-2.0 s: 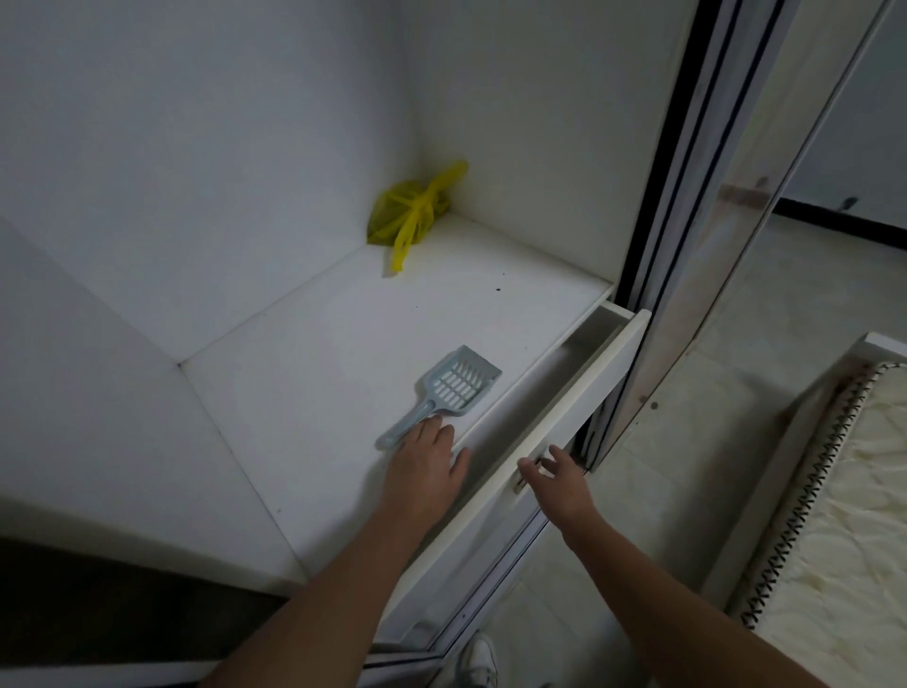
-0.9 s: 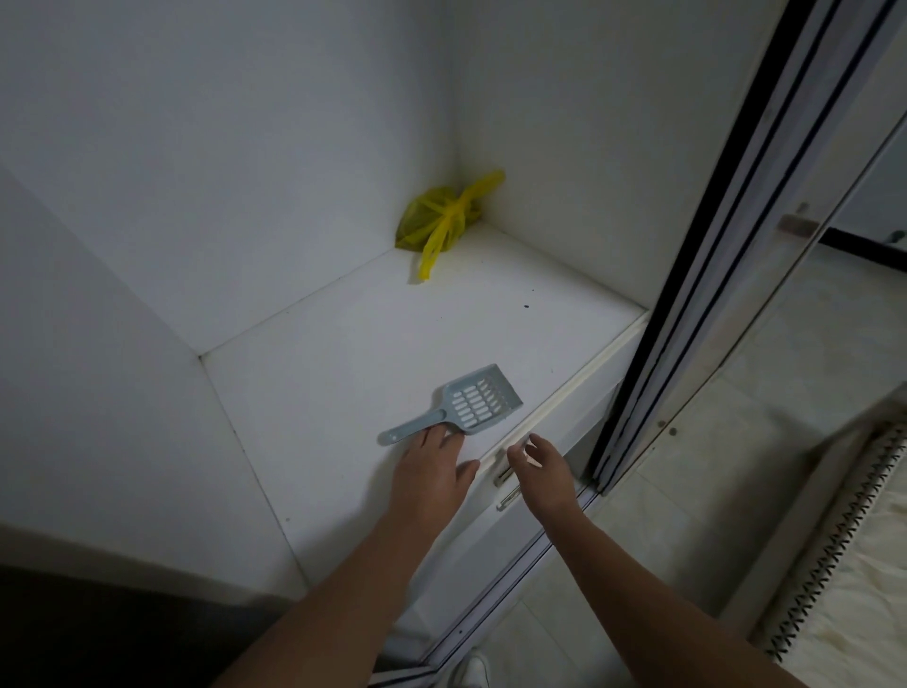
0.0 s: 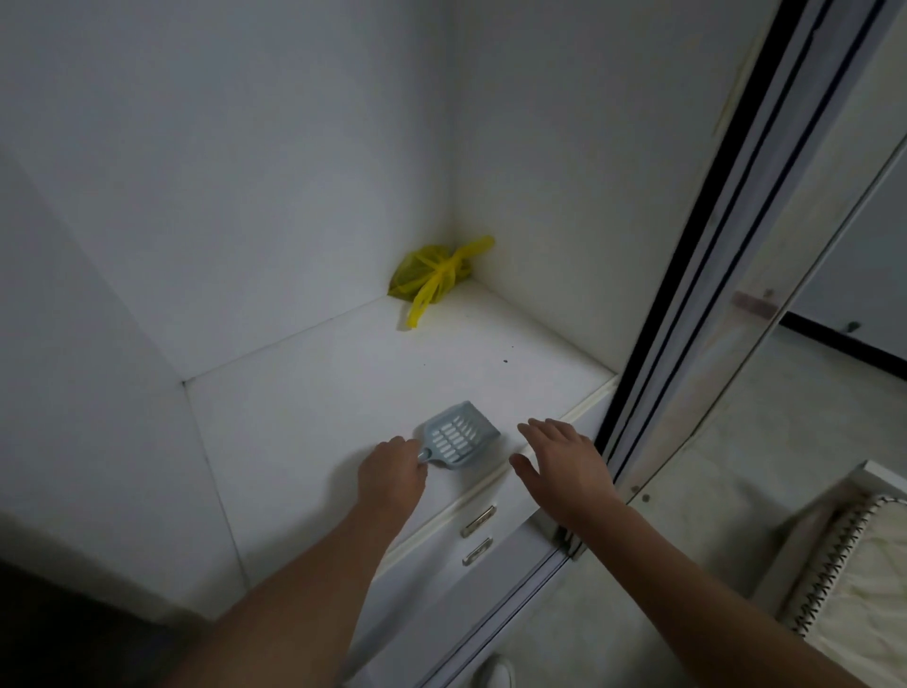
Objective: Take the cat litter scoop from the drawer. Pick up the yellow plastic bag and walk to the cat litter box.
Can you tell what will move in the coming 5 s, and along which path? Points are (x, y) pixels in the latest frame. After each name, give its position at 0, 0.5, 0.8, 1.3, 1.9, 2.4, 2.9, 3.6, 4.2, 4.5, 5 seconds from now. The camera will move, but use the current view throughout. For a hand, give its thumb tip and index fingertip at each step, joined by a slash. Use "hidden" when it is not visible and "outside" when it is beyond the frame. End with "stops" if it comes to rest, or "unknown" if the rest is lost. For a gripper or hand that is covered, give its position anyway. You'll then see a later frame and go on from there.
light blue cat litter scoop: (451, 438) (478, 347) (476, 325) (406, 295) (383, 296) (386, 296) (388, 301) (528, 311) (760, 412) (862, 440) (902, 403)
yellow plastic bag: (431, 274) (431, 274) (431, 274) (431, 274) (425, 274) (430, 282) (453, 309) (578, 375) (785, 482) (873, 524) outside
left hand: (423, 452)/(414, 454) (461, 369)/(452, 374) (458, 350)/(450, 357) (400, 330)/(398, 335) (380, 324)/(379, 331) (382, 325)/(381, 332) (380, 336)/(377, 342) (502, 345)/(499, 342) (717, 431)/(706, 422) (806, 448)/(785, 441) (854, 411)/(839, 406)
right hand: (514, 448)/(520, 416) (525, 368)/(532, 344) (525, 337)/(529, 317) (453, 284)/(452, 265) (437, 282)/(429, 269) (453, 291)/(450, 287) (462, 303)/(461, 297) (582, 348)/(585, 344) (806, 468)/(812, 465) outside outside

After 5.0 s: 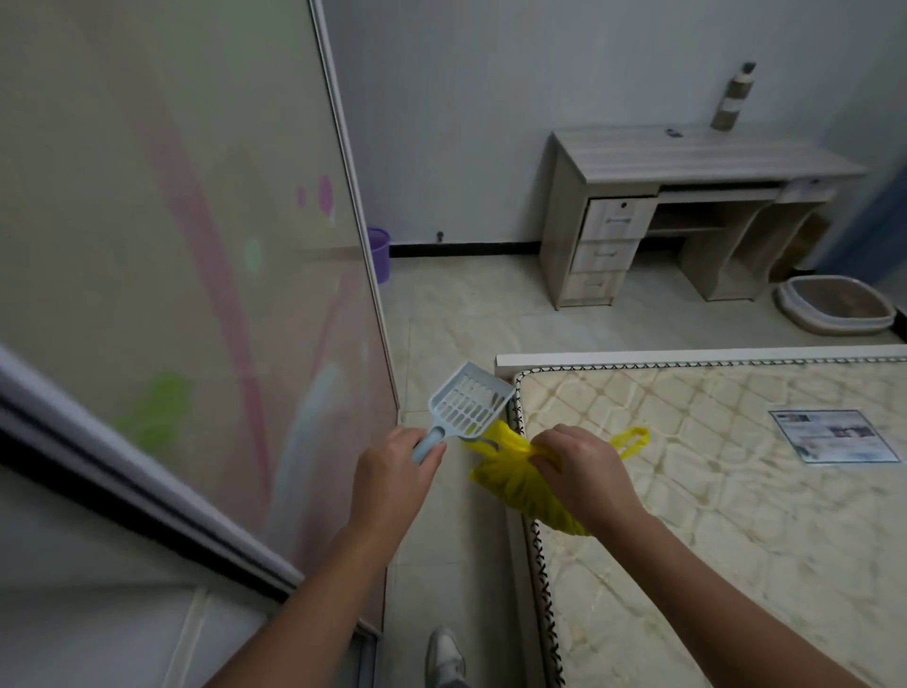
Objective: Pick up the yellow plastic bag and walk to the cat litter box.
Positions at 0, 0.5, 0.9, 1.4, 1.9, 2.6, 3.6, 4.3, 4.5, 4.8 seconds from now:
light blue cat litter scoop: (463, 407) (422, 298) (416, 258) (443, 205) (477, 172) (474, 136) (520, 105) (595, 118) (614, 123) (647, 125)
yellow plastic bag: (524, 482) (474, 348) (463, 298) (482, 227) (508, 201) (489, 158) (526, 121) (585, 126) (601, 133) (636, 135)
left hand: (439, 444)/(427, 445) (409, 328)/(400, 339) (406, 284)/(402, 292) (432, 226)/(427, 229) (464, 187)/(459, 190) (461, 148)/(456, 152) (509, 114)/(505, 118) (579, 125)/(575, 126) (596, 129)/(592, 129) (629, 129)/(627, 129)
right hand: (534, 461)/(537, 457) (482, 333)/(483, 329) (472, 290)/(473, 285) (491, 226)/(491, 221) (516, 202)/(516, 200) (498, 161)/(498, 159) (536, 126)/(537, 124) (597, 135)/(598, 132) (614, 141)/(615, 140) (647, 143)/(648, 142)

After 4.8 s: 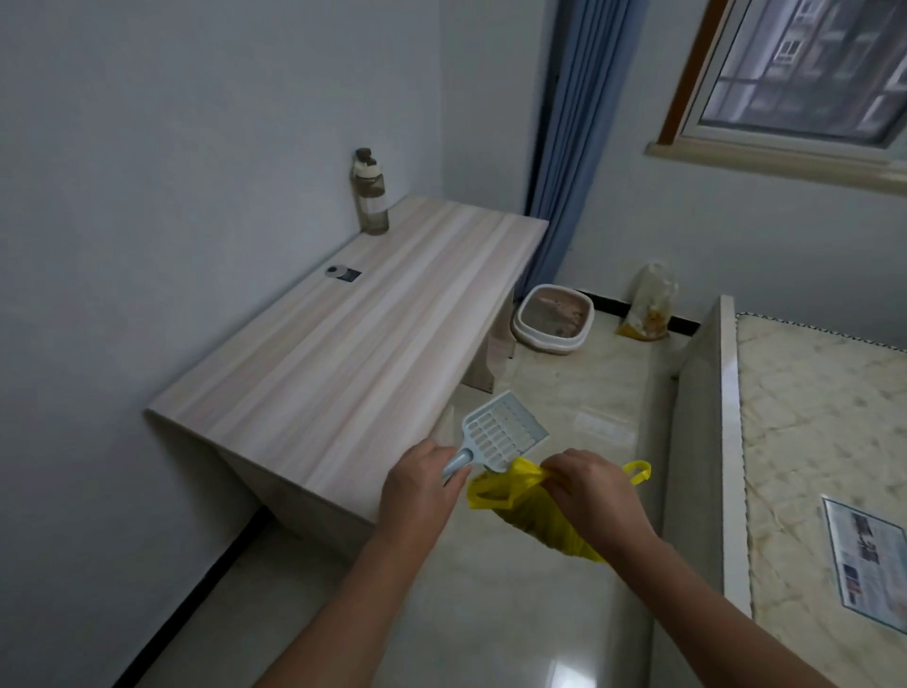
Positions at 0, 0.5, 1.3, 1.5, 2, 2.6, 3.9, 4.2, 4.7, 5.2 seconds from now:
light blue cat litter scoop: (496, 436) (590, 380) (610, 300) (607, 293) (618, 258) (607, 242) (629, 251) (617, 287) (612, 326) (625, 318)
yellow plastic bag: (536, 508) (613, 439) (634, 335) (632, 323) (640, 278) (635, 257) (642, 273) (628, 305) (622, 348) (633, 337)
left hand: (466, 466)/(456, 462) (560, 406)/(560, 390) (583, 313)/(584, 307) (581, 305)/(581, 298) (599, 270)/(597, 264) (592, 250)/(590, 246) (617, 255)/(614, 255) (606, 292)/(603, 291) (600, 330)/(598, 330) (615, 322)/(612, 321)
right hand: (548, 485)/(544, 479) (629, 423)/(625, 419) (651, 326)/(647, 322) (648, 315)/(644, 313) (652, 277)/(648, 275) (646, 256)/(644, 254) (651, 274)/(650, 270) (633, 306)/(633, 305) (628, 342)/(628, 342) (638, 329)/(638, 329)

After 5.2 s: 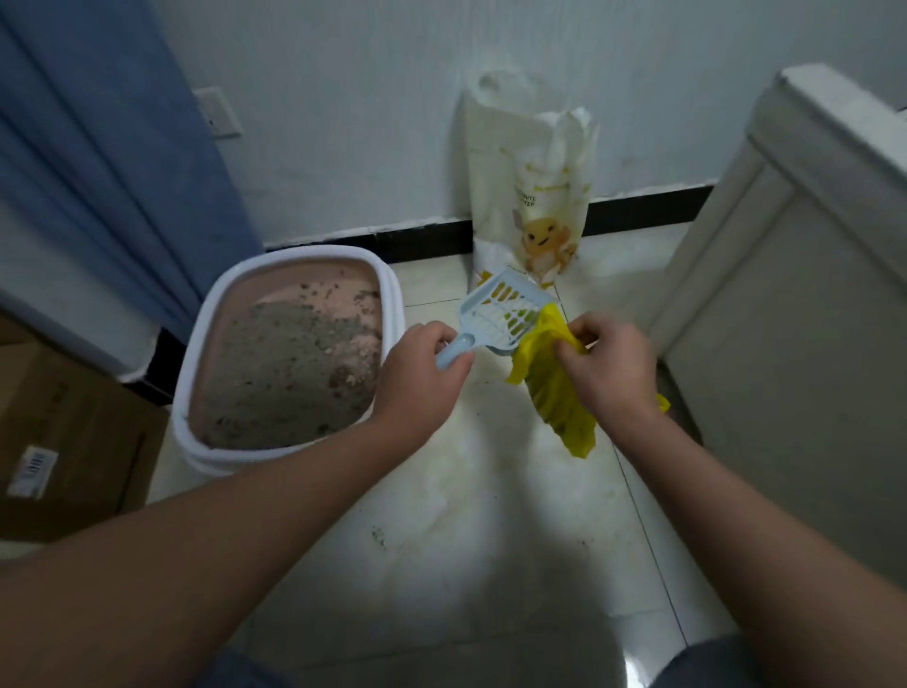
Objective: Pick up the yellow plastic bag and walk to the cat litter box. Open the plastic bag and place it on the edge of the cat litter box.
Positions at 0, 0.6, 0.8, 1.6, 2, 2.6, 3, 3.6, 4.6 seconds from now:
light blue cat litter scoop: (497, 316) (408, 356) (345, 403) (277, 410) (277, 421) stops
yellow plastic bag: (556, 380) (486, 424) (431, 466) (389, 516) (383, 513) (382, 514) (384, 526) (383, 536) (330, 564)
left hand: (467, 351)/(457, 351) (382, 402)/(374, 407) (314, 458)/(305, 455) (253, 437)/(251, 441) (253, 435)/(241, 435) (254, 440)/(236, 437) (277, 470)/(268, 456) (382, 547)/(365, 533) (308, 557)/(302, 532)
right hand: (560, 338)/(562, 340) (475, 377)/(482, 378) (423, 421)/(432, 417) (384, 481)/(393, 477) (378, 480)/(384, 478) (379, 482)/(381, 477) (372, 509)/(373, 481) (385, 525)/(379, 520) (352, 530)/(344, 494)

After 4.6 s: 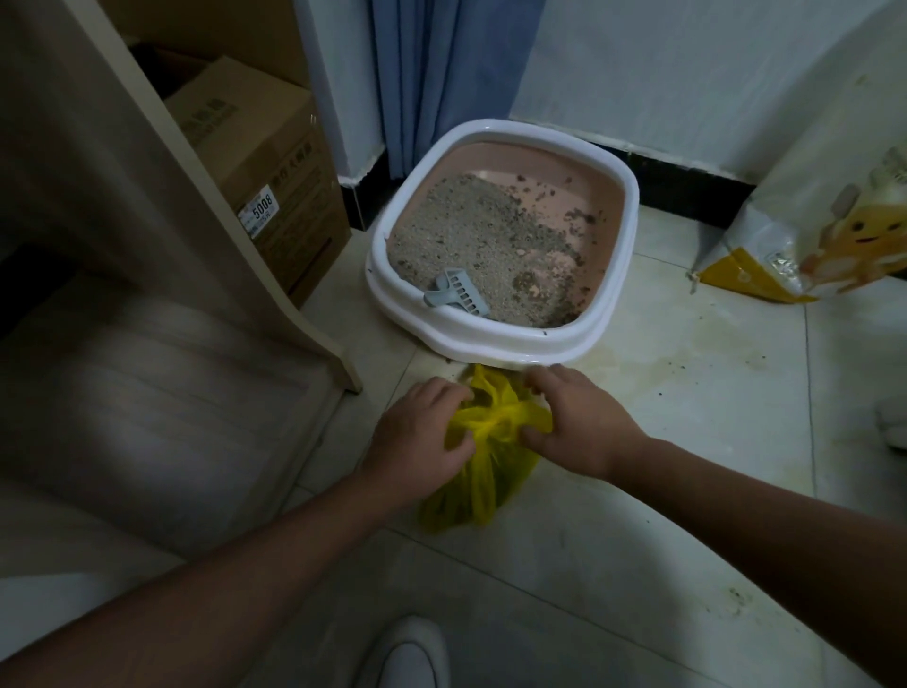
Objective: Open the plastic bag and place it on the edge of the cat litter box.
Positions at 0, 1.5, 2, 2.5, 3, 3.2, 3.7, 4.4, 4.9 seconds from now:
yellow plastic bag: (485, 451) (497, 425) (486, 441) (486, 457) (479, 459) (474, 451) (494, 414) (509, 443) (500, 441)
left hand: (470, 432)/(469, 405) (451, 384)/(446, 382) (449, 403)/(448, 355) (496, 414)/(456, 435) (462, 440)/(432, 440) (441, 409)/(434, 415) (441, 353)/(434, 345) (468, 437)/(451, 423) (460, 448)/(444, 426)
right hand: (523, 431)/(524, 392) (568, 364)/(569, 363) (550, 383)/(566, 313) (542, 412)/(529, 383) (529, 411)/(555, 419) (526, 396)/(547, 406) (548, 358)/(574, 366) (565, 442)/(559, 373) (554, 448)/(547, 395)

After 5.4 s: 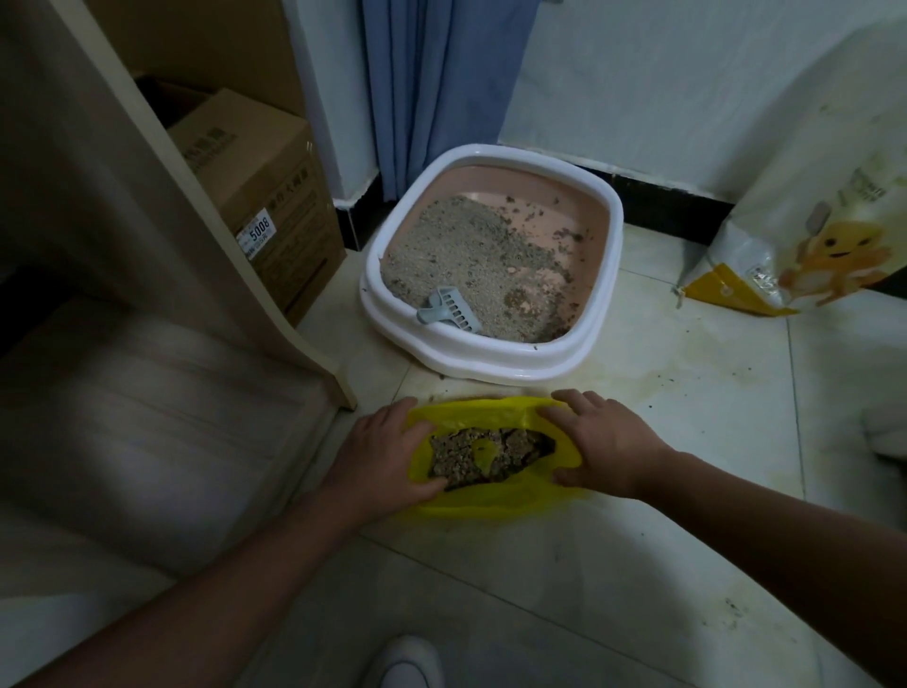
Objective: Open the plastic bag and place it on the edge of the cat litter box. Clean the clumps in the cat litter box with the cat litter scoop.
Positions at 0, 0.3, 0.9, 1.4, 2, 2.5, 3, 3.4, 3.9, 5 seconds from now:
light blue cat litter scoop: (449, 309) (449, 309) (447, 305) (476, 310) (542, 310) (533, 320) (515, 302) (508, 300) (504, 294) (527, 269)
left hand: (445, 481)/(434, 426) (462, 420)/(449, 388) (422, 307)/(404, 319) (445, 318)/(452, 347) (465, 346)/(461, 338) (457, 340)/(443, 326) (461, 341)/(439, 330) (466, 342)/(436, 328) (470, 337)/(441, 328) (460, 342)/(441, 318)
right hand: (544, 474)/(536, 405) (523, 428)/(519, 364) (516, 387)/(521, 333) (498, 348)/(501, 346) (524, 334)/(523, 346) (526, 354)/(531, 380) (534, 325)/(536, 354) (529, 313)/(537, 339) (516, 307)/(533, 312) (543, 299)/(554, 300)

